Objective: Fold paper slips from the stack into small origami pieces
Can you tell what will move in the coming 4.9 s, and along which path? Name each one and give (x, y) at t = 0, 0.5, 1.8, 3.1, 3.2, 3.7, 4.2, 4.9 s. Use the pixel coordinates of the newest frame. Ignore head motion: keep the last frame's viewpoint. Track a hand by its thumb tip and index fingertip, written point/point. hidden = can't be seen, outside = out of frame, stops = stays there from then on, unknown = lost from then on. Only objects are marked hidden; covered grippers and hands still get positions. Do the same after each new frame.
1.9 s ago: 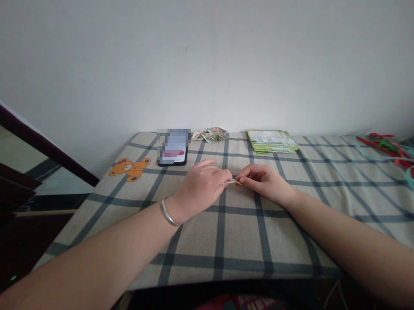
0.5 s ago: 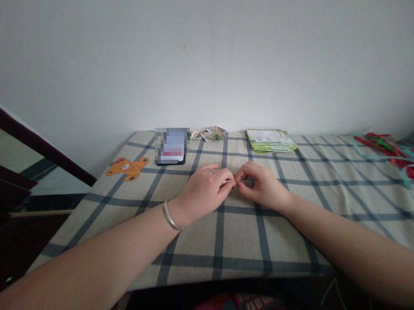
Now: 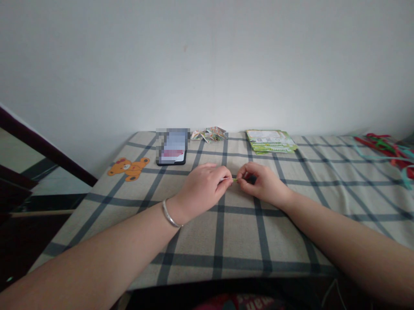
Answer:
left hand: (229, 180)/(227, 183) (228, 173)/(232, 173) (225, 173)/(231, 172) (233, 184)/(233, 167) (234, 187)/(234, 166) (230, 183)/(234, 165) (228, 179)/(234, 167) (225, 179)/(235, 171)
right hand: (242, 183)/(239, 183) (246, 174)/(245, 175) (242, 181)/(235, 177) (237, 182)/(235, 170) (236, 182)/(234, 170) (238, 181)/(234, 170) (241, 175)/(235, 172) (243, 176)/(239, 174)

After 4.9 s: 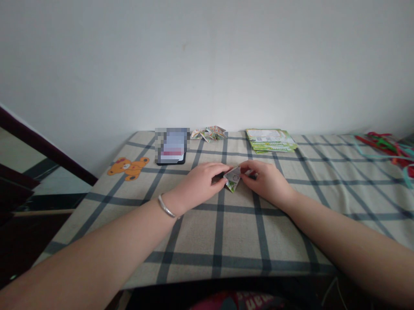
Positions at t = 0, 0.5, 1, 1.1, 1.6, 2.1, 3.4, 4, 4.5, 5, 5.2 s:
left hand: (224, 178)/(235, 170) (226, 182)/(237, 178) (227, 187)/(234, 183) (228, 186)/(234, 182) (225, 178)/(227, 173) (222, 178)/(224, 173) (223, 179)/(223, 182) (223, 180)/(225, 181) (222, 183)/(227, 185) stops
right hand: (242, 175)/(238, 174) (244, 179)/(239, 181) (241, 184)/(240, 188) (242, 184)/(239, 186) (240, 179)/(238, 178) (240, 179)/(241, 181) (238, 187)/(231, 185) (238, 188)/(231, 191) (240, 187)/(232, 188) (236, 185)/(229, 176) (236, 186)/(228, 178)

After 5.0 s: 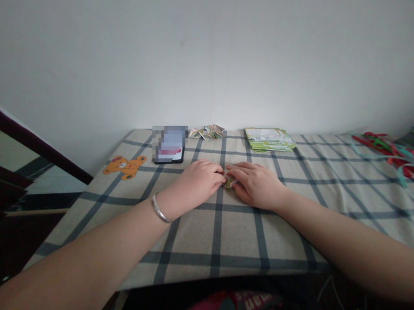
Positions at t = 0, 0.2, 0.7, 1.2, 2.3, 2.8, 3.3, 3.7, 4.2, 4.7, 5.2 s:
small folded green and white paper slip: (228, 180) (229, 180) (228, 180) (229, 179) (229, 179) (230, 180) (234, 174) (233, 174) (230, 175) (232, 173) (234, 172)
left hand: (221, 183)/(223, 184) (223, 184)/(225, 183) (217, 191)/(227, 182) (218, 187)/(223, 184) (219, 178)/(221, 179) (221, 177)/(223, 179) (224, 176)/(226, 175) (224, 175)/(225, 177) (218, 173)/(219, 174) (221, 171)/(222, 173) (220, 170)/(219, 169)
right hand: (235, 184)/(228, 175) (235, 185)/(227, 177) (236, 185)/(229, 177) (239, 183)/(234, 181) (237, 183)/(232, 183) (238, 182)/(235, 180) (242, 177)/(244, 178) (242, 178)/(242, 179) (238, 179)/(238, 180) (240, 176)/(243, 179) (242, 176)/(245, 178)

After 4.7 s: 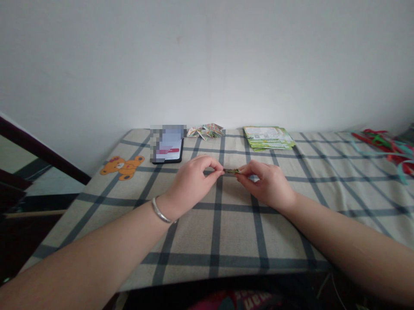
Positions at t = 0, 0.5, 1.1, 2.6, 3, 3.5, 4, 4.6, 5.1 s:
small folded green and white paper slip: (231, 172) (233, 171) (231, 175) (230, 182) (230, 185) (231, 185) stops
left hand: (220, 171)/(220, 172) (219, 169)/(218, 169) (226, 178)/(225, 177) (225, 188)/(223, 185) (227, 193)/(224, 186) (224, 185)/(219, 188) (221, 183)/(217, 186) (226, 187)/(222, 188) (224, 183)/(223, 179)
right hand: (239, 175)/(241, 178) (240, 175)/(244, 177) (237, 178)/(240, 180) (239, 187)/(233, 187) (238, 194)/(233, 191) (239, 186)/(242, 187) (239, 181)/(245, 185) (236, 178)/(242, 180) (232, 174)/(240, 177)

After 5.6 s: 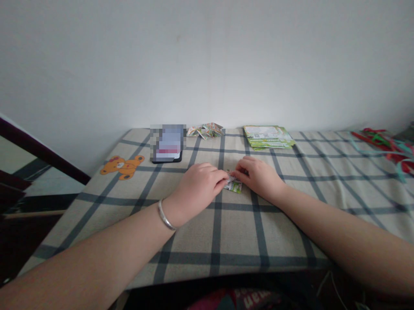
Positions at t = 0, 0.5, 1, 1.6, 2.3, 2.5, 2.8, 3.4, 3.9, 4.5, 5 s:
left hand: (227, 181)/(226, 182) (226, 183)/(226, 183) (226, 182)/(225, 185) (225, 181)/(229, 180) (226, 182)/(229, 181) (225, 182)/(230, 180) (225, 183)/(229, 181) (221, 187)/(225, 187) stops
right hand: (233, 172)/(239, 176) (234, 173)/(235, 172) (234, 180)/(235, 180) (234, 177)/(231, 175) (234, 177)/(231, 174) (234, 177)/(231, 174) (234, 177)/(231, 175) (236, 180)/(231, 181) (240, 184)/(233, 184) (246, 183)/(238, 183) (251, 181)/(244, 184)

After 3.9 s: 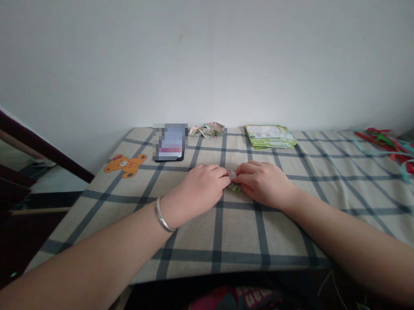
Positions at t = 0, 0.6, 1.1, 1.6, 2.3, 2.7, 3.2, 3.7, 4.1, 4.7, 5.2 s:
left hand: (223, 186)/(226, 186) (223, 187)/(229, 184) (220, 187)/(224, 186) (219, 187)/(221, 188) (222, 182)/(227, 174) (228, 185)/(227, 172) (227, 180)/(225, 177) (227, 175)/(224, 174) (229, 176)/(227, 177) (220, 175)/(222, 179) (220, 177)/(225, 183)
right hand: (242, 183)/(235, 183) (248, 182)/(240, 183) (252, 180)/(246, 183) (252, 178)/(245, 181) (238, 179)/(237, 177) (236, 180)/(235, 180) (236, 181)/(237, 177) (238, 179)/(237, 179) (244, 177)/(237, 175) (239, 184)/(231, 181) (239, 187)/(232, 187)

